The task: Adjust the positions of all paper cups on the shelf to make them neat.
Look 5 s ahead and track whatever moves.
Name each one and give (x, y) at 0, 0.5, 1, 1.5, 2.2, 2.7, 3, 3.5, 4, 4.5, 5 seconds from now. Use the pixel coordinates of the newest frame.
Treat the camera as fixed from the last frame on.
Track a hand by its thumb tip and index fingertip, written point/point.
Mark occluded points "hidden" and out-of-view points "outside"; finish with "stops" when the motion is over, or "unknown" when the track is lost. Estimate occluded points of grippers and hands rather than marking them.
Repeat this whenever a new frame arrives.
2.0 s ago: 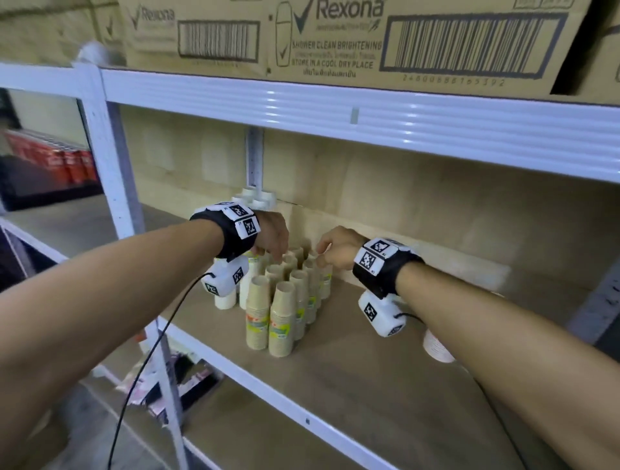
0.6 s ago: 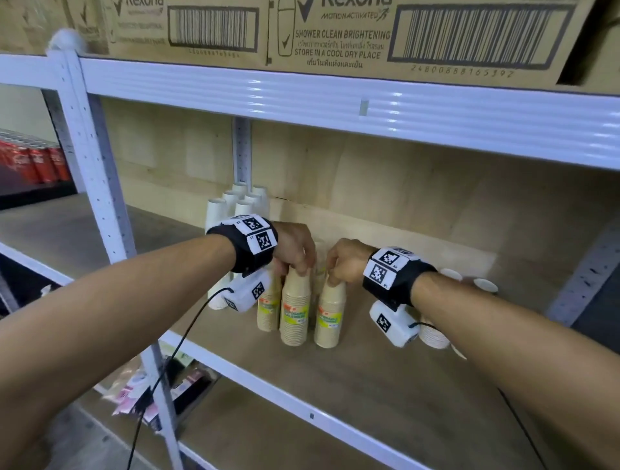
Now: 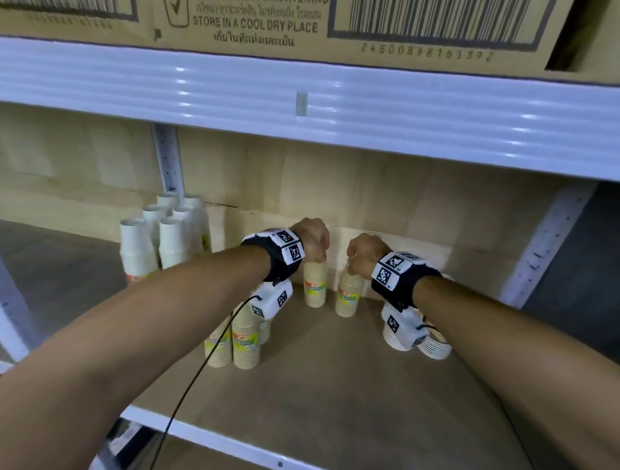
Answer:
tan paper cup stack: (315, 282) (323, 271) (325, 271) (323, 259) stops
tan paper cup stack: (349, 292) (344, 276) (343, 274) (343, 269) stops
tan paper cup stack: (218, 344) (218, 344) (218, 344) (218, 344) (218, 344) (206, 339) (205, 342) (220, 347) (285, 312) (313, 286) (321, 277)
tan paper cup stack: (246, 339) (246, 339) (246, 339) (246, 339) (246, 339) (239, 340) (237, 343) (252, 349) (321, 318) (364, 287) (362, 272)
left hand: (321, 257)/(326, 248) (330, 249)/(331, 246) (331, 242)/(333, 244) (328, 233)/(322, 222) (230, 272)/(227, 271) (218, 300)/(218, 295) (218, 308)/(221, 297) (233, 306)/(242, 295) (293, 281)/(302, 272) (318, 265)/(325, 256) (326, 263)/(331, 255)
right hand: (354, 265)/(354, 256) (349, 255)/(348, 252) (347, 249)/(348, 249) (335, 240)/(343, 227) (237, 295)/(245, 285) (235, 306)/(237, 284) (233, 318)/(239, 305) (254, 312)/(258, 299) (327, 286)/(329, 275) (370, 270)/(370, 264) (369, 263)/(370, 254)

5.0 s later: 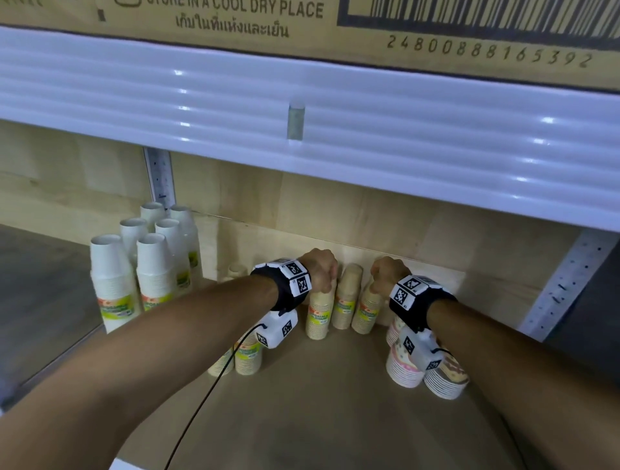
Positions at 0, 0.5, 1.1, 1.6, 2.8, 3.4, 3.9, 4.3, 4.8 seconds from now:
tan paper cup stack: (320, 310) (321, 309) (317, 322) stops
tan paper cup stack: (367, 308) (367, 306) (349, 333) stops
tan paper cup stack: (221, 363) (221, 363) (221, 363) (221, 363) (208, 355) (259, 343) (327, 331) (340, 322) (343, 321)
tan paper cup stack: (248, 355) (248, 355) (248, 355) (248, 355) (237, 355) (284, 355) (354, 349) (365, 333) (367, 329)
left hand: (326, 288)/(332, 278) (328, 288)/(333, 277) (318, 274)/(323, 255) (252, 277)/(259, 259) (218, 317)/(228, 306) (274, 309)/(275, 295) (339, 301)/(342, 290) (350, 293)/(358, 290) (355, 293)/(357, 289)
right hand: (373, 288)/(375, 277) (368, 286)/(370, 275) (369, 267)/(371, 249) (284, 266)/(288, 249) (242, 317)/(245, 311) (289, 311)/(291, 298) (353, 310)/(358, 301) (369, 301)/(369, 291) (372, 300)/(371, 293)

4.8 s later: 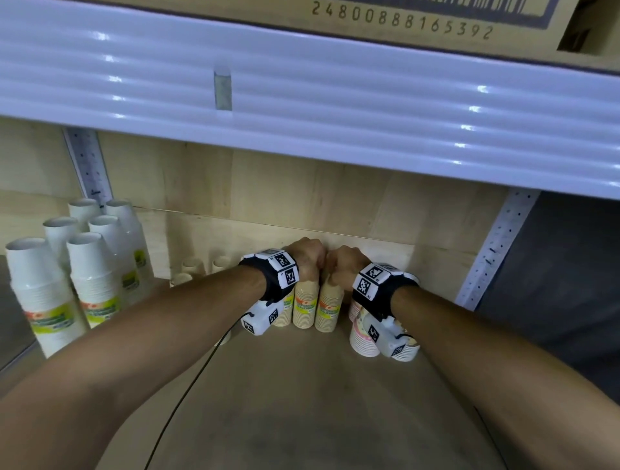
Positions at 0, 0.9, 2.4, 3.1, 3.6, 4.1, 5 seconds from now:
tan paper cup stack: (305, 303) (289, 258) hidden hidden hidden hidden hidden
tan paper cup stack: (328, 307) (295, 296) (295, 296) hidden hidden hidden hidden
tan paper cup stack: (181, 281) (181, 281) (183, 327) (259, 321) (275, 322) (275, 323) (270, 332)
tan paper cup stack: (193, 350) (193, 350) (183, 340) (275, 338) (296, 333) (297, 330) (292, 338)
left hand: (315, 275)/(317, 271) (281, 252)/(283, 234) (189, 285)/(194, 277) (268, 286)/(277, 274) (281, 287)/(290, 282) (286, 287)/(292, 280) (213, 254)/(207, 233)
right hand: (332, 280)/(331, 274) (297, 257)/(309, 235) (208, 296)/(211, 283) (287, 289)/(292, 281) (301, 294)/(306, 287) (299, 296)/(304, 289) (216, 260)/(225, 238)

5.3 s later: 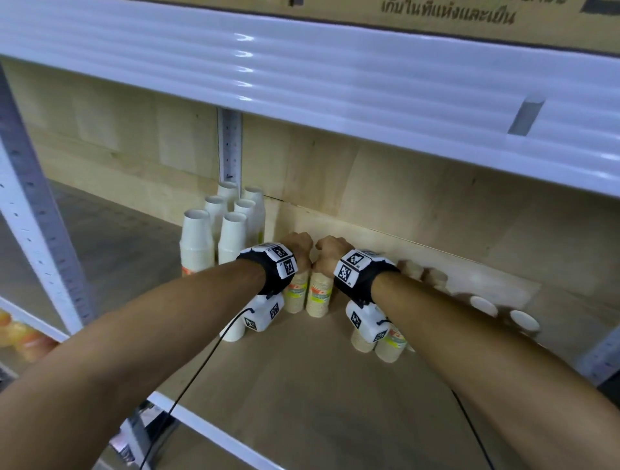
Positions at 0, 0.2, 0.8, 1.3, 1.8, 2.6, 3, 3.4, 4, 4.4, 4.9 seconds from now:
tan paper cup stack: (295, 291) (294, 290) (305, 311) (364, 359) (403, 365) (394, 355) (396, 350) (391, 355) stops
tan paper cup stack: (319, 294) (317, 291) (331, 323) (399, 372) (438, 373) (424, 347) (426, 343) (420, 357) stops
tall white paper cup stack: (198, 257) (198, 257) (198, 257) (198, 257) (198, 257) (198, 257) (198, 257) (198, 257) (198, 257) (192, 288) (194, 293)
tall white paper cup stack: (232, 271) (232, 271) (232, 271) (232, 271) (232, 271) (232, 271) (232, 271) (232, 271) (232, 271) (214, 296) (219, 298)
left hand: (309, 260)/(304, 256) (302, 256)/(301, 254) (317, 267)/(318, 261) (374, 308)/(379, 297) (410, 328)/(418, 317) (414, 329)/(421, 316) (421, 313)/(420, 296) (351, 226)/(349, 211) (215, 200)/(212, 193) (209, 221)/(208, 206) (208, 233)/(212, 215)
right hand: (311, 265)/(318, 258) (317, 264)/(322, 265) (333, 279)/(336, 271) (397, 320)/(395, 306) (444, 335)/(440, 321) (436, 313)/(436, 308) (435, 284)/(434, 278) (359, 230)/(363, 226) (222, 215)/(241, 214) (216, 227)/(231, 216) (231, 234)/(235, 214)

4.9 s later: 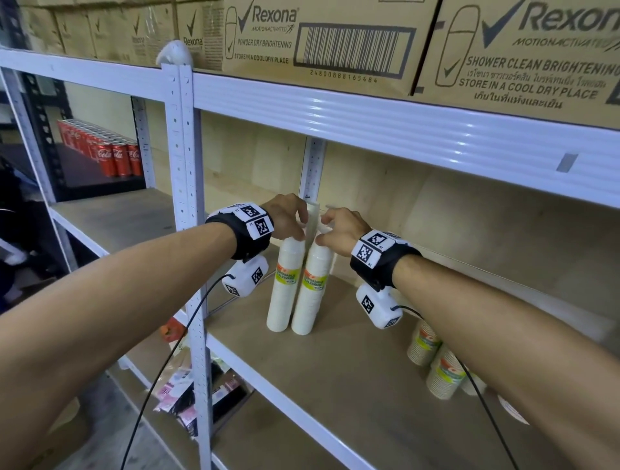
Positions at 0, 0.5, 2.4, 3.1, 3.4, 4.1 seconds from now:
tall white paper cup stack: (285, 284) (328, 287) (390, 260) (401, 222) stops
tall white paper cup stack: (313, 285) (358, 288) (416, 246) (387, 214) stops
tall white paper cup stack: (305, 224) (305, 224) (305, 224) (305, 224) (293, 262) (297, 263)
tall white paper cup stack: (333, 240) (333, 240) (333, 240) (333, 240) (315, 263) (320, 266)
left hand: (302, 237)/(305, 224) (350, 240)/(353, 228) (408, 217)/(407, 210) (324, 196)/(314, 197) (313, 218)/(312, 210) (319, 222)/(322, 212)
right hand: (320, 239)/(323, 224) (365, 241)/(366, 231) (429, 216)/(432, 208) (325, 211)/(335, 206) (319, 222)/(324, 213) (334, 224)/(335, 212)

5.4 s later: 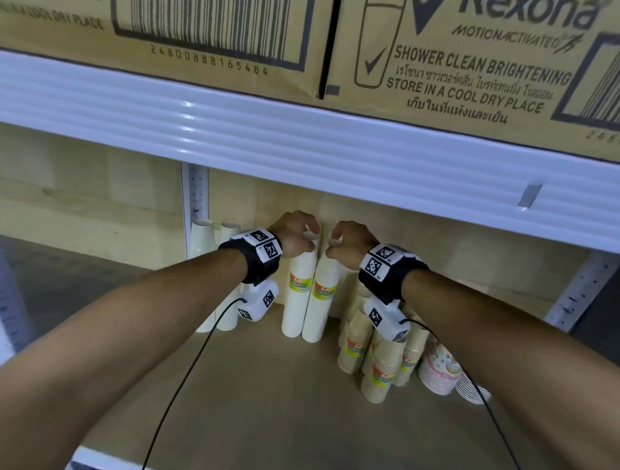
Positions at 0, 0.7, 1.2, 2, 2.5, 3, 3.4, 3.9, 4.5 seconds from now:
tall white paper cup stack: (298, 289) (299, 286) (277, 307) (277, 307) (277, 307) (277, 307) hidden hidden hidden
tall white paper cup stack: (322, 294) (321, 293) (306, 313) (306, 313) (306, 313) (306, 313) hidden hidden hidden
tall white paper cup stack: (202, 271) (202, 271) (202, 271) (194, 282) (200, 290) (250, 305) (283, 309) (291, 307) (293, 308)
tall white paper cup stack: (228, 276) (228, 276) (228, 276) (209, 278) (213, 294) (263, 323) (302, 329) (314, 322) (321, 326)
left hand: (313, 245)/(317, 232) (316, 234)/(314, 221) (246, 206)/(244, 196) (207, 233)/(212, 221) (215, 236)/(223, 225) (268, 245)/(276, 234) (301, 255)/(309, 242) (307, 256)/(316, 242) (310, 249)/(315, 235)
right hand: (329, 251)/(333, 239) (321, 236)/(329, 222) (261, 216)/(268, 197) (228, 235)/(226, 218) (235, 237)/(235, 219) (282, 247)/(285, 244) (316, 259)/(319, 251) (324, 261)/(324, 251) (322, 254)/(323, 240)

